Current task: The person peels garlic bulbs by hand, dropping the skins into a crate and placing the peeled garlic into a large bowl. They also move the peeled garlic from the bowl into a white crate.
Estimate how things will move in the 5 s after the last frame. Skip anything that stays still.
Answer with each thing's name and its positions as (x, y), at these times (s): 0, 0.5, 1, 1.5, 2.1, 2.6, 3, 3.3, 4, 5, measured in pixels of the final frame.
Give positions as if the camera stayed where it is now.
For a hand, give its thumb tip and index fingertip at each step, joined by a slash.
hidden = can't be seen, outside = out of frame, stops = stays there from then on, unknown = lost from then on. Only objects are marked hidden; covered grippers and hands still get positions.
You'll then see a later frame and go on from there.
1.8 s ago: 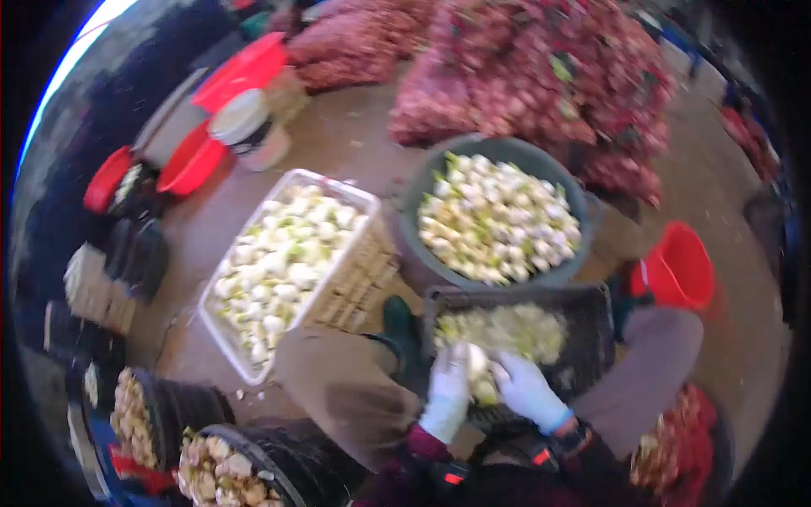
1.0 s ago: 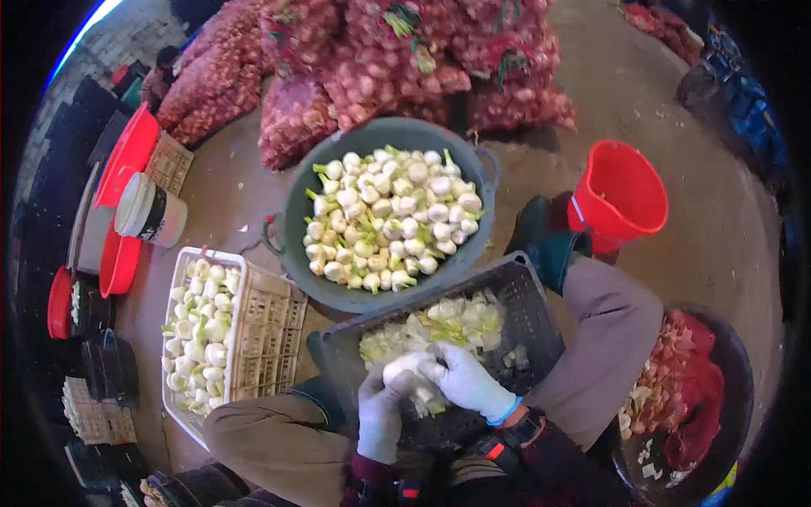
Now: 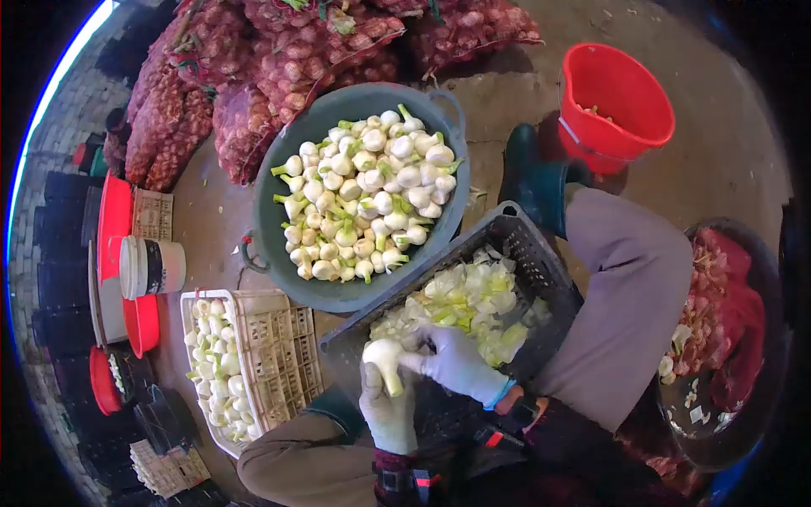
white garlic bulb: (383, 356) (390, 365) (383, 371) (357, 363) hidden hidden hidden hidden hidden hidden
white garlic bulb: hidden hidden hidden hidden hidden hidden (363, 233) (375, 330) (396, 381) (383, 379)
small peeling knife: (424, 349) (427, 334) (420, 357) (462, 313) (452, 312) (444, 312) (450, 307) (418, 338) (437, 372) (422, 366)
left hand: (371, 366)/(382, 347) (374, 372)/(394, 353) (393, 376)/(379, 347) (352, 391)/(371, 370) (223, 351)/(224, 329) (388, 248)/(376, 229) (365, 251)/(357, 230) (348, 334)/(382, 315) (374, 382)/(392, 366) (378, 394)/(371, 363)
right hand: (407, 357)/(417, 349) (418, 340)/(426, 335) (404, 364)/(413, 354) (447, 318)/(451, 314) (428, 340)/(434, 326) (433, 315)/(439, 307) (439, 311)/(441, 307) (417, 355)/(407, 316) (424, 379)/(423, 362) (403, 385)/(410, 369)

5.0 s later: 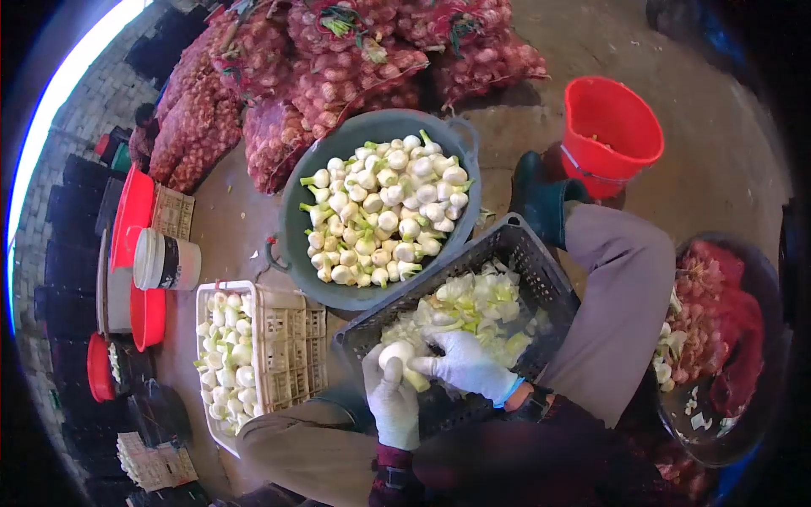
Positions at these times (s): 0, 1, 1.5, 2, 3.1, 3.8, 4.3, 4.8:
white garlic bulb: (397, 357) (414, 330) (390, 346) hidden hidden hidden hidden hidden
white garlic bulb: hidden hidden hidden hidden hidden (426, 249) (409, 366) (410, 369)
small peeling knife: (433, 349) (433, 345) (457, 326) (449, 329) (470, 316) (445, 273) hidden hidden
left hand: (393, 365)/(386, 344) (413, 342)/(415, 332) (383, 372)/(399, 358) (301, 264)/(307, 246) (416, 248)/(411, 240) (422, 260)/(418, 243) (392, 369)/(399, 351) (398, 370)/(401, 354)
right hand: (415, 363)/(421, 353) (430, 344)/(439, 340) (453, 334)/(462, 324) (440, 331)/(441, 324) (454, 317)/(456, 303) (451, 291)/(451, 273) (439, 374)/(433, 355) (440, 369)/(441, 366)

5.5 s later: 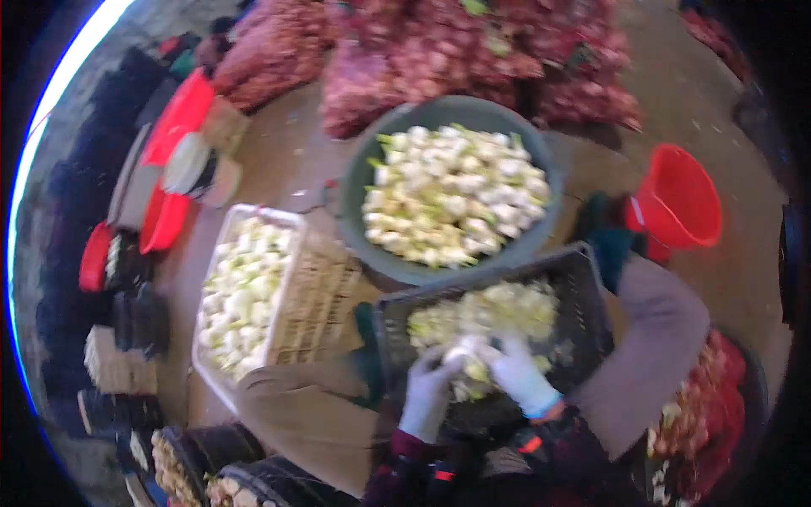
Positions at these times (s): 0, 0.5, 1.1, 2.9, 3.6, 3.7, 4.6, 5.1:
white garlic bulb: hidden hidden hidden hidden (415, 183) (420, 195) (462, 356) (478, 334)
small peeling knife: hidden (504, 349) (487, 344) hidden hidden hidden hidden (503, 339)
left hand: (462, 361)/(459, 347) (452, 361)/(443, 333) (469, 345)/(461, 328) (206, 341)/(205, 331) (423, 189)/(414, 184) (428, 201)/(420, 192) (464, 363)/(452, 342) (457, 359)/(450, 344)
right hand: (479, 344)/(474, 333) (486, 361)/(498, 348) (478, 352)/(476, 328) (513, 317)/(513, 316) (495, 308)/(500, 307) (495, 305)/(495, 296) (490, 355)/(483, 340) (488, 337)/(485, 344)

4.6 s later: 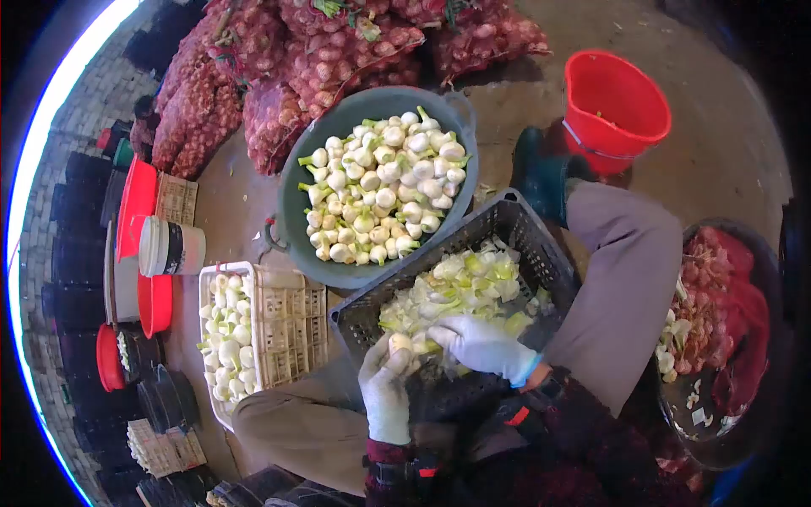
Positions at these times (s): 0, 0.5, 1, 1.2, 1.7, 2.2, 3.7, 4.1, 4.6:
white garlic bulb: (402, 345) (410, 319) (423, 331) (386, 348) (399, 327) (405, 330) hidden hidden hidden
small peeling knife: hidden (438, 317) (454, 308) hidden hidden hidden hidden hidden hidden
left hand: (400, 352)/(392, 334) (399, 349)/(396, 335) (411, 357)/(410, 340) (397, 362)/(392, 344) (393, 350)/(389, 335) (404, 352)/(402, 332) (196, 320)/(196, 308) (326, 247)/(327, 238) (392, 341)/(385, 318)
right hand: (427, 337)/(422, 323) (417, 321)/(423, 326) (440, 310)/(447, 305) (457, 292)/(465, 289) (445, 301)/(454, 290) (423, 335)/(426, 321) (432, 292)/(431, 293) (437, 286)/(438, 282) (401, 318)/(397, 314)

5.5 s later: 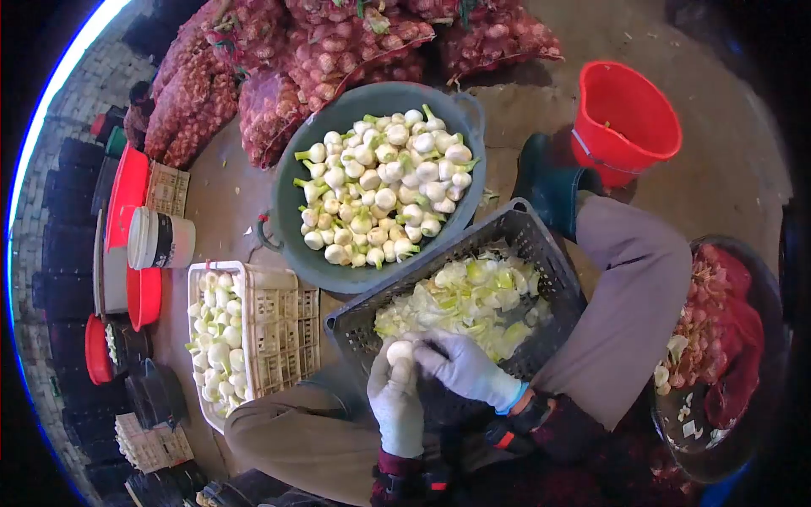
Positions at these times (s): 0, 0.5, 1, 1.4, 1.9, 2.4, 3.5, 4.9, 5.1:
white garlic bulb: (400, 354) (399, 366) (419, 357) (427, 347) (419, 336) (405, 330) (434, 340) hidden hidden
small peeling knife: (433, 347) (433, 360) (450, 339) (459, 325) (448, 330) (488, 297) (472, 318) (440, 326) (439, 323)
left hand: (403, 357)/(396, 338) (394, 368)/(392, 349) (417, 369)/(413, 343) (424, 357)/(416, 328) (424, 340)/(410, 322) (409, 341)/(408, 317) (419, 350)/(421, 323) (329, 243)/(331, 235) (323, 247)/(326, 237)
right hand: (417, 353)/(413, 343) (419, 373)/(420, 355) (432, 351)/(435, 349) (439, 332)/(436, 335) (433, 330)/(436, 334) (455, 306)/(453, 305) (459, 323)/(467, 320) (429, 327)/(441, 318) (433, 324)/(440, 322)

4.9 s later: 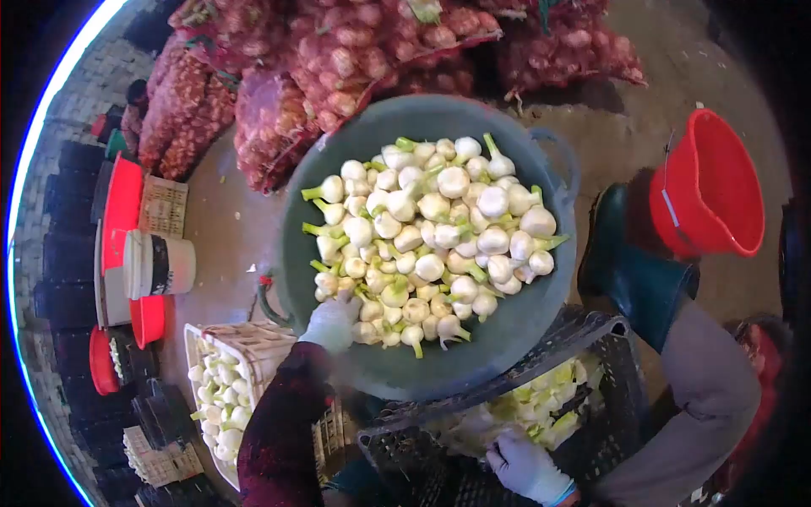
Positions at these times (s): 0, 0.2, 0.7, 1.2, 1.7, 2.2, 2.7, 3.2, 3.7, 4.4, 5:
small yellowish garlic bulb: hidden hidden (400, 500) outside (469, 500) (482, 503) (516, 488) (767, 197) hidden hidden hidden
long-stemmed garlic bulb: hidden hidden hidden hidden hidden hidden hidden hidden hidden (417, 478) outside
small peeling knife: (497, 450) (497, 449) (504, 491) outside (502, 496) (521, 490) (565, 439) hidden hidden (515, 478) outside
left hand: (354, 322)/(356, 310) (346, 326)/(349, 310) (424, 498)/(405, 492) outside outside/(460, 479) outside/(468, 485) (517, 463)/(526, 461) (610, 337)/(590, 312) (350, 288)/(348, 282) (400, 484)/(413, 443) outside
right hand: (486, 454)/(497, 438) (491, 452)/(498, 445) (494, 495)/(498, 487) outside (481, 506)/(491, 491) (500, 498)/(497, 497) (546, 452)/(540, 442) (575, 449)/(563, 450) (540, 423)/(531, 410) (506, 487)/(498, 477) outside

